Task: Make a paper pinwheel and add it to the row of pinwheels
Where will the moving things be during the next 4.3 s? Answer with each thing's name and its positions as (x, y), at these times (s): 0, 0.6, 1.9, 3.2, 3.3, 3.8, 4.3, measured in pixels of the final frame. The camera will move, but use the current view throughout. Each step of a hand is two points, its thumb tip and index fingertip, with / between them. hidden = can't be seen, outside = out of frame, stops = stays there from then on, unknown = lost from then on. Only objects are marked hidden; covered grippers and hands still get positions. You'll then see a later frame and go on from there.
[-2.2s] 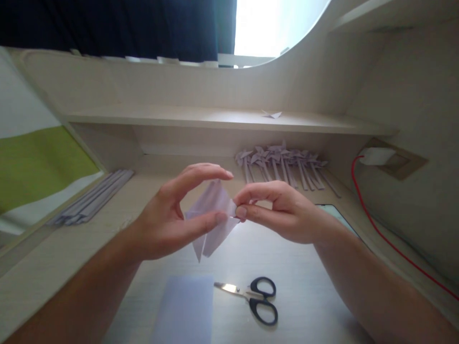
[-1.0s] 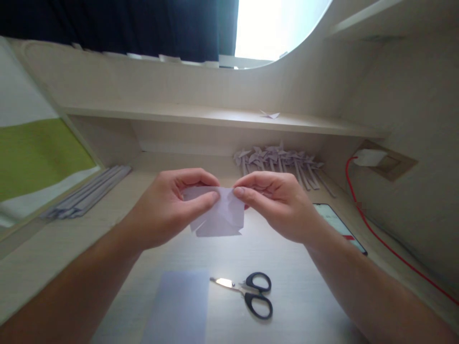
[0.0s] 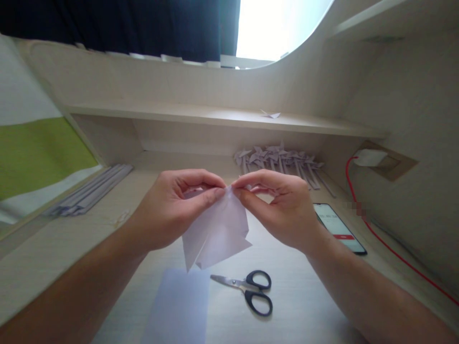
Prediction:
lavender paper pinwheel head: (217, 227) (216, 229) (225, 224) (220, 232) (218, 232) (213, 235) (231, 214)
left hand: (229, 192)/(227, 192) (232, 197)/(229, 200) (229, 201)/(232, 204) (230, 197)/(226, 203) (230, 198)/(226, 204) (230, 204)/(228, 207) (225, 188)/(217, 166)
right hand: (239, 191)/(232, 189) (232, 199)/(227, 192) (237, 201)/(230, 202) (235, 204)/(230, 205) (237, 205)/(230, 207) (237, 210)/(233, 213) (243, 183)/(244, 181)

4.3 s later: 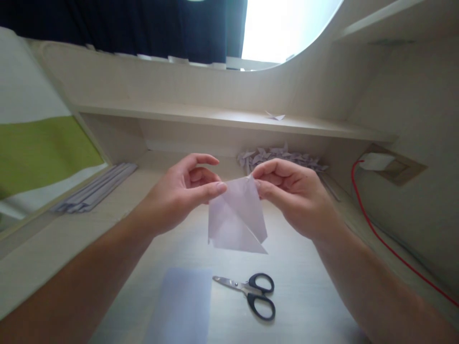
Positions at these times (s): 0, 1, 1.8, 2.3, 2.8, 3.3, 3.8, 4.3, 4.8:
lavender paper pinwheel head: (236, 215) (224, 231) (222, 228) (225, 223) (220, 229) (212, 234) (216, 226) (224, 217) (223, 212)
left hand: (230, 189)/(222, 167) (235, 197)/(234, 192) (233, 193)/(236, 198) (235, 195)/(237, 200) (234, 199)/(236, 204) (231, 199)/(233, 198) (229, 201)/(230, 200) (229, 202)/(234, 203) (227, 197)/(227, 197)
right hand: (249, 185)/(250, 183) (240, 201)/(242, 201) (245, 198)/(244, 199) (247, 199)/(243, 204) (244, 201)/(238, 206) (237, 204)/(237, 206) (240, 202)/(236, 203) (241, 204)/(238, 205) (240, 202)/(236, 201)

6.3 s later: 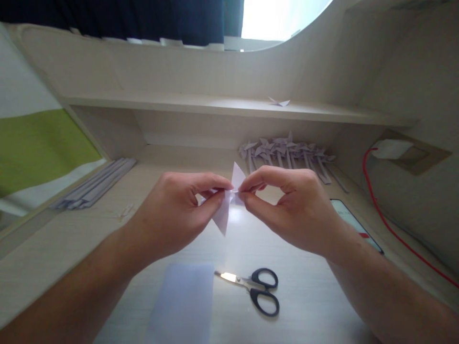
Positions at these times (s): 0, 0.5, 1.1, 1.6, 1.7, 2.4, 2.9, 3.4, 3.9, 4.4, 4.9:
lavender paper pinwheel head: (229, 199) (230, 200) (231, 200) (231, 198) (231, 197) (233, 194) (234, 195) (235, 192) (235, 192) (233, 185) (235, 185)
left hand: (225, 196)/(237, 192) (230, 199)/(241, 194) (230, 203)/(237, 194) (229, 195)/(228, 198) (227, 196)/(233, 194) (227, 195)/(238, 192) (228, 196)/(237, 192) (227, 193)/(236, 190) (227, 191)/(236, 188) (226, 187)/(232, 184) (225, 190)/(236, 185)
right hand: (243, 194)/(239, 196) (242, 198)/(237, 201) (241, 199)/(237, 205) (245, 195)/(239, 199) (245, 195)/(240, 198) (246, 193)/(239, 196) (244, 193)/(241, 195) (243, 191)/(240, 192) (240, 189)/(240, 189) (236, 186)/(239, 188) (238, 184)/(242, 193)

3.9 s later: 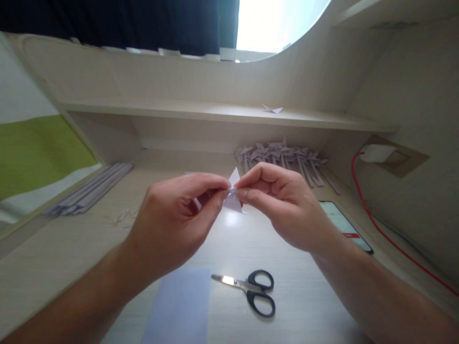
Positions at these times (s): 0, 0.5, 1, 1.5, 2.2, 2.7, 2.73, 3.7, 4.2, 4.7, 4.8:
lavender paper pinwheel head: (231, 195) (229, 188) (231, 189) (232, 190) (228, 214) (226, 211) (226, 211) (231, 182) (228, 190) (248, 190) (248, 188)
left hand: (224, 194)/(232, 191) (223, 191)/(228, 188) (221, 193)/(232, 188) (223, 198)/(232, 192) (232, 205)/(242, 203) (231, 201)/(242, 198) (231, 202)/(243, 198) (217, 171)/(210, 169) (218, 182)/(225, 179) (239, 180)/(243, 183) (240, 180)/(246, 183)
right hand: (236, 192)/(236, 192) (233, 190)/(235, 191) (234, 187)/(238, 196) (232, 192)/(234, 198) (234, 207)/(228, 191) (240, 204)/(235, 194) (240, 204)/(234, 195) (245, 189)/(243, 188) (243, 195)/(238, 194) (256, 193)/(254, 194) (256, 191)/(254, 192)

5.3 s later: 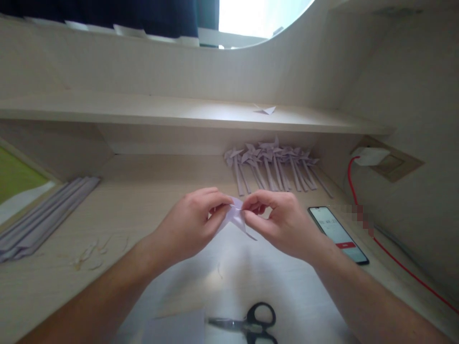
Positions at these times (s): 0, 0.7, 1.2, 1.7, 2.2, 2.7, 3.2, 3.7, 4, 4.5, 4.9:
lavender paper pinwheel head: (235, 214) (236, 218) (233, 219) (233, 218) (233, 213) (242, 208) (249, 204) (251, 207) (246, 207) (247, 206) (250, 210)
left hand: (228, 208)/(238, 211) (226, 211)/(232, 214) (226, 213)/(233, 215) (227, 213)/(228, 212) (227, 215)/(230, 218) (216, 193)/(243, 194) (231, 205)/(237, 191) (238, 207)/(238, 195) (241, 210)/(237, 193) (237, 207)/(237, 195) (243, 211)/(246, 201)
right hand: (247, 214)/(241, 217) (248, 214)/(242, 217) (247, 216)/(241, 221) (247, 217)/(241, 224) (248, 222)/(240, 227) (256, 211)/(259, 207) (262, 208)/(267, 201) (256, 214)/(258, 211) (258, 215)/(256, 212) stops

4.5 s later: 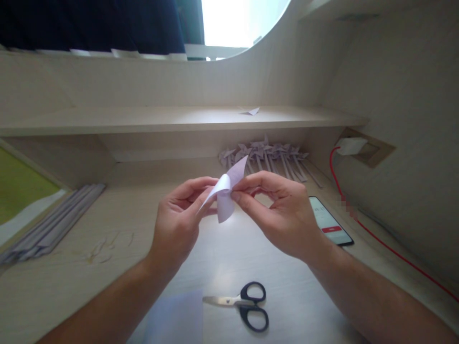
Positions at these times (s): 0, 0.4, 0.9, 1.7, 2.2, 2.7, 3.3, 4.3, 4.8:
lavender paper pinwheel head: (226, 190) (228, 193) (227, 195) (227, 191) (228, 196) (227, 200) (225, 198) (213, 209) (213, 210)
folded lavender paper stick: hidden hidden hidden hidden hidden hidden hidden (58, 215) (61, 205)
left hand: (218, 192)/(218, 182) (222, 194)/(225, 187) (222, 197)/(225, 188) (223, 196)/(224, 184) (222, 199)/(223, 192) (224, 202)/(221, 192) (222, 197)/(228, 193) (114, 191)/(101, 197) (104, 181)/(80, 199)
right hand: (236, 197)/(232, 193) (235, 196)/(230, 192) (237, 196)/(228, 195) (233, 194)/(229, 190) (236, 198)/(230, 196) (236, 197)/(229, 197) (232, 197)/(231, 186) (220, 210)/(215, 209) (219, 208)/(215, 209)

